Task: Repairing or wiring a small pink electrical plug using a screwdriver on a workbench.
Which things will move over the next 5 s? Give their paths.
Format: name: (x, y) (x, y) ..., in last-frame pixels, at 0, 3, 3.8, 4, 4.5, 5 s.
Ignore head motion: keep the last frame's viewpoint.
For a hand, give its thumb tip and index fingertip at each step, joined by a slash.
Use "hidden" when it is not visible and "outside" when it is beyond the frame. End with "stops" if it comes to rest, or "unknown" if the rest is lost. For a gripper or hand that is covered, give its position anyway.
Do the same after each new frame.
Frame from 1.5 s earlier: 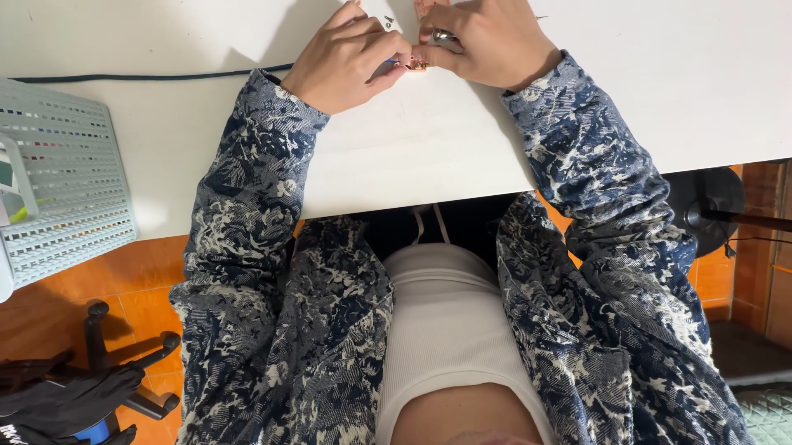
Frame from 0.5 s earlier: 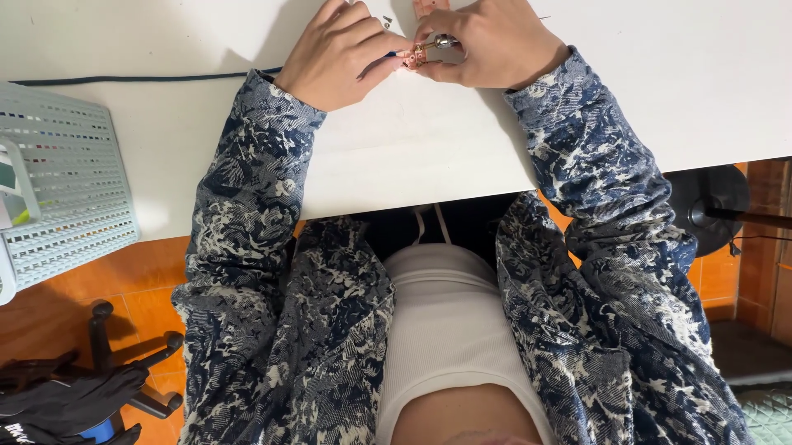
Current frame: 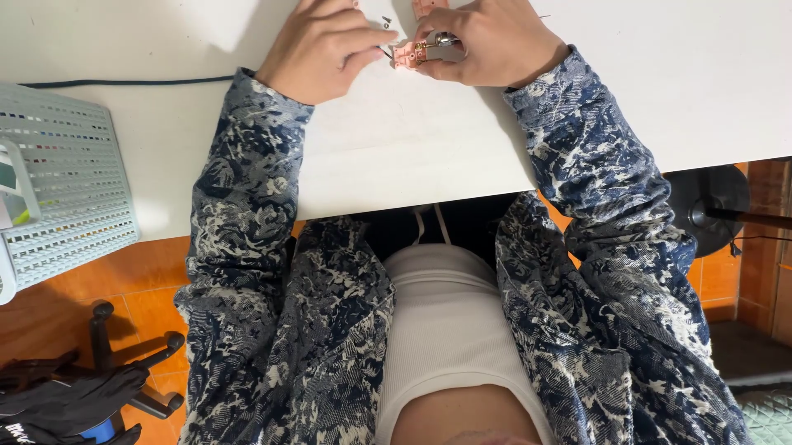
pink plug body with brass prongs: (410, 54) (403, 39) stops
clear-handled screwdriver: (445, 40) hidden (357, 107) (361, 103) (428, 10) (430, 3)
dark blue cable with stripped ends: (198, 79) (215, 73) stops
left hand: (382, 47)/(393, 36) (421, 49)/(394, 42) (397, 32)/(410, 29) (386, 37)/(409, 29) (416, 46)/(399, 38) (421, 46)/(395, 41)

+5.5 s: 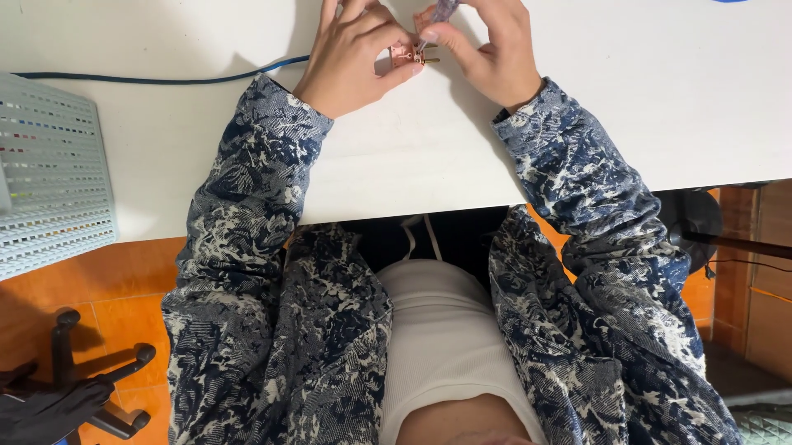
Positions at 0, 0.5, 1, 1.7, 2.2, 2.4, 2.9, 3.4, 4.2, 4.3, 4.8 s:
clear-handled screwdriver: (439, 15) (434, 14) outside (445, 33) (441, 42) (442, 49) (451, 42) (446, 46) (447, 48) (456, 40) (456, 38)
dark blue cable with stripped ends: (217, 80) (212, 82) (163, 82) (186, 68) (201, 75) stops
left hand: (420, 63)/(397, 54) (422, 71)/(392, 43) (343, 55)/(331, 53) (374, 28)/(365, 29) (385, 19)/(372, 34) (386, 17)/(375, 35) (381, 14)/(371, 32) (396, 24)/(384, 35) (396, 27)/(389, 36) (393, 26)/(381, 38) (400, 35)/(390, 47)
right hand: (427, 29)/(436, 1) (428, 18)/(430, 8) outside (405, 42)/(413, 24) (405, 40)/(413, 26) (408, 37)/(419, 39) (410, 35)/(423, 31) (408, 39)/(416, 35) (411, 39)/(413, 37) (408, 45)/(420, 20) (415, 34)/(417, 29)

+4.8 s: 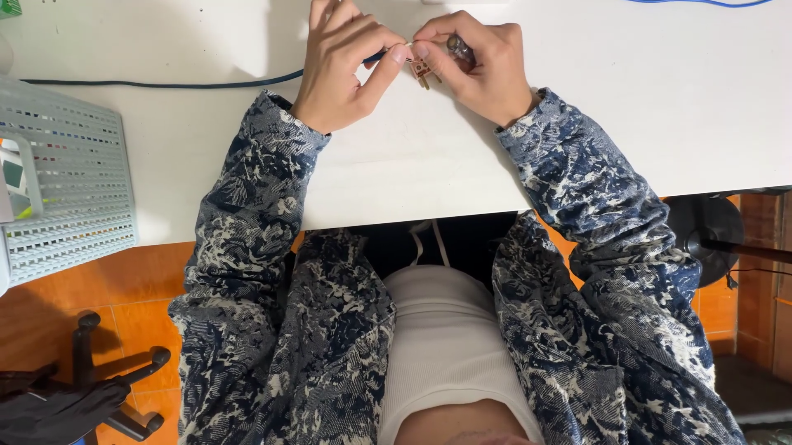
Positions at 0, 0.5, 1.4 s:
clear-handled screwdriver: (459, 48) (469, 35) (472, 38)
right hand: (420, 46)/(422, 40) (425, 36)/(428, 20) (434, 31)/(430, 26)

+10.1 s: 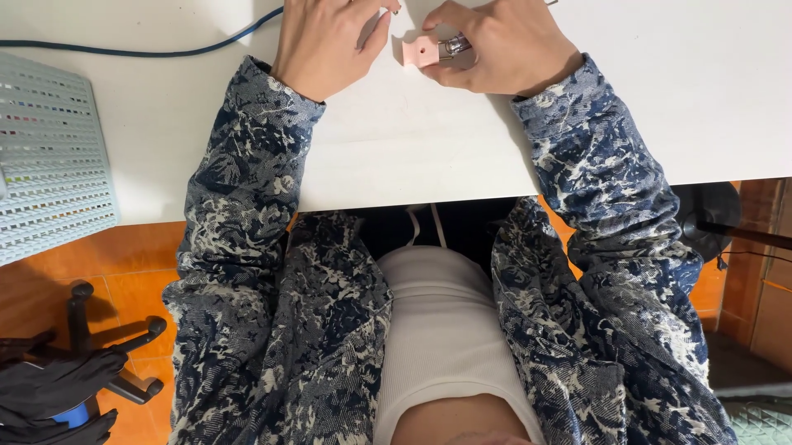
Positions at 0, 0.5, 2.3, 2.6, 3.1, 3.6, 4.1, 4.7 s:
pink plug body with brass prongs: (421, 54) (420, 53) hidden hidden hidden outside outside outside
pink plug cover: (421, 49) (419, 49) hidden hidden hidden outside outside outside
clear-handled screwdriver: (459, 43) (459, 41) outside outside (415, 1) outside outside outside
small metal screw: (397, 4) (397, 4) outside outside outside hidden hidden outside
left hand: (382, 7)/(387, 7) (393, 14)/(382, 16) outside outside outside outside outside outside
right hand: (427, 57)/(437, 21) (433, 55)/(438, 26) outside outside outside outside outside outside

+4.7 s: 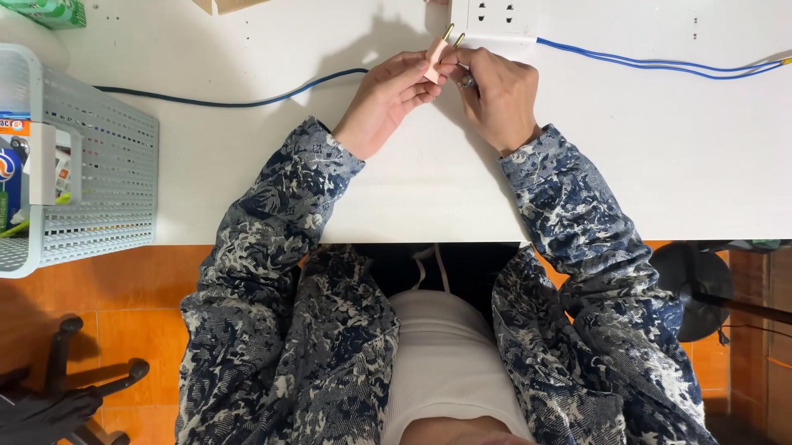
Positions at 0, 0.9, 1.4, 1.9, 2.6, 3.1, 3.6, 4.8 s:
pink plug body with brass prongs: (437, 56) (419, 37) (390, 17) (396, 19) (405, 22) (415, 30) (414, 35) (409, 33)
pink plug cover: (439, 58) (419, 39) (392, 20) (397, 22) (408, 23) (418, 32) (417, 36) (411, 36)
clear-handled screwdriver: (468, 80) (490, 41) (450, 41) (454, 53) (456, 45) (457, 48) (455, 52) (457, 56)
small metal screw: (450, 63) (414, 37) (393, 21) (399, 23) hidden hidden hidden hidden
left hand: (428, 69)/(439, 64) (401, 48)/(415, 39) (375, 31)/(382, 25) (380, 32)/(386, 23) (396, 41)/(395, 32) (402, 48)/(403, 40) (403, 54)/(402, 46) (394, 52)/(395, 39)
right hand: (453, 60)/(452, 56) (480, 46)/(465, 38) (469, 51)/(467, 32) (457, 59)/(456, 44) (455, 60)/(468, 34) (454, 62)/(460, 37) (462, 59)/(454, 47) (453, 64)/(459, 54)

